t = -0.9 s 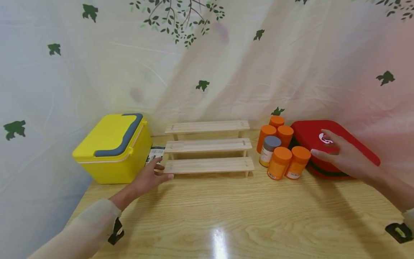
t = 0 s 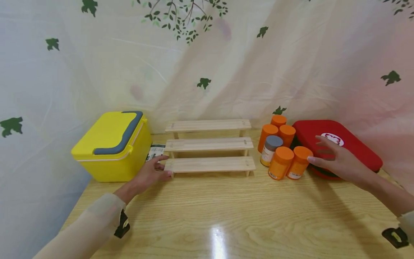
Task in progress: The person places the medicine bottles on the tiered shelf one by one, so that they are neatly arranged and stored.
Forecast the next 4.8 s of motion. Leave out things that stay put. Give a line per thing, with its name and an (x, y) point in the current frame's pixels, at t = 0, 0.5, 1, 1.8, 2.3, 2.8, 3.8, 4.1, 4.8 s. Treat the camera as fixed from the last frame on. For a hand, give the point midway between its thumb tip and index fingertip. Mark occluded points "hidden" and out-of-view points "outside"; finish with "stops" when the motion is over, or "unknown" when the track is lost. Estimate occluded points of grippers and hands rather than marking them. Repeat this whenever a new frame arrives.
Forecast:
orange medicine bottle: (299, 163) (299, 163) (299, 162) (301, 162) (311, 138) (274, 120) (194, 107) (184, 110) (180, 113)
right hand: (312, 148) (304, 152) (299, 153) (302, 153) (315, 128) (277, 109) (192, 96) (182, 98) (177, 101)

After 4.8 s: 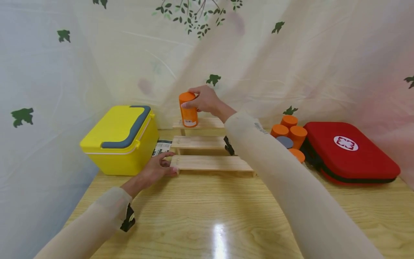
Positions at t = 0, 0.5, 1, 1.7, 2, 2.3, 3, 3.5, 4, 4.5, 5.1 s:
orange medicine bottle: (297, 156) (297, 156) (297, 156) (297, 156) (297, 156) (297, 156) (291, 165) (291, 167) (289, 159) (274, 137) (237, 109)
right hand: (186, 98) (194, 91) (276, 117) (307, 146) (303, 152) (297, 156) (294, 158) (295, 159) (295, 151) (278, 127) (238, 100)

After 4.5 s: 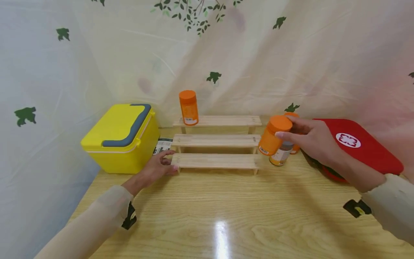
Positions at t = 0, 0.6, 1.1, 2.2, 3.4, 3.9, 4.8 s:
orange medicine bottle: (274, 135) (237, 107) (220, 107) stops
right hand: (278, 125) (238, 98) (219, 97) (219, 99) (295, 130) (306, 137) (288, 142)

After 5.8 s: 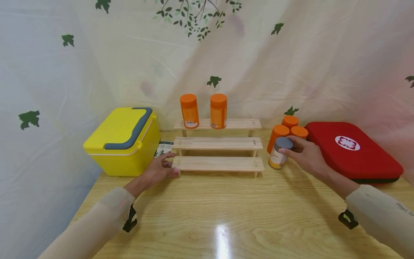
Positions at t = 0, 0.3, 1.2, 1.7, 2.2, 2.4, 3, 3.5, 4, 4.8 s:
gray-capped medicine bottle: (281, 153) (281, 155) (278, 125) (260, 112) (249, 111) stops
right hand: (283, 144) (284, 146) (283, 114) (266, 100) (252, 99) (250, 100) (248, 99) (251, 97) (278, 100) (314, 128)

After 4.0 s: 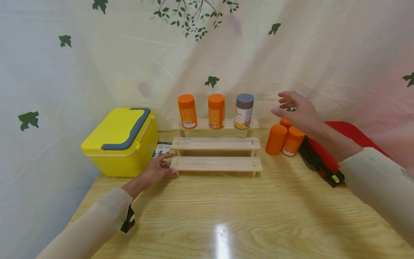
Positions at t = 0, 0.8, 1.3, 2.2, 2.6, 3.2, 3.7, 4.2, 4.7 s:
orange medicine bottle: (293, 142) (293, 142) (293, 142) (293, 142) (293, 142) (292, 141) (293, 140) (307, 128) (285, 126)
right hand: (275, 100) (311, 129) (311, 131) (307, 129) (298, 131) (293, 131) (296, 130) (310, 119) (289, 116)

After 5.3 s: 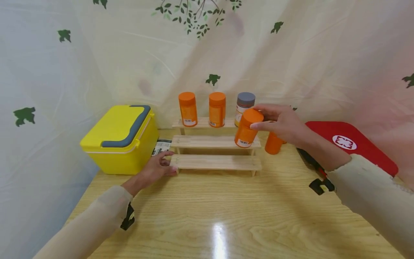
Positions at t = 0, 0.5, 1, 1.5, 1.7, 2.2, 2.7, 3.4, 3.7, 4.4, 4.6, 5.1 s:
orange medicine bottle: (248, 129) (213, 131) (195, 130) (191, 130) stops
right hand: (250, 118) (214, 119) (194, 119) (189, 121) (188, 122) (191, 117) (202, 117) (253, 126) (277, 130) (301, 130) (296, 128) (282, 128)

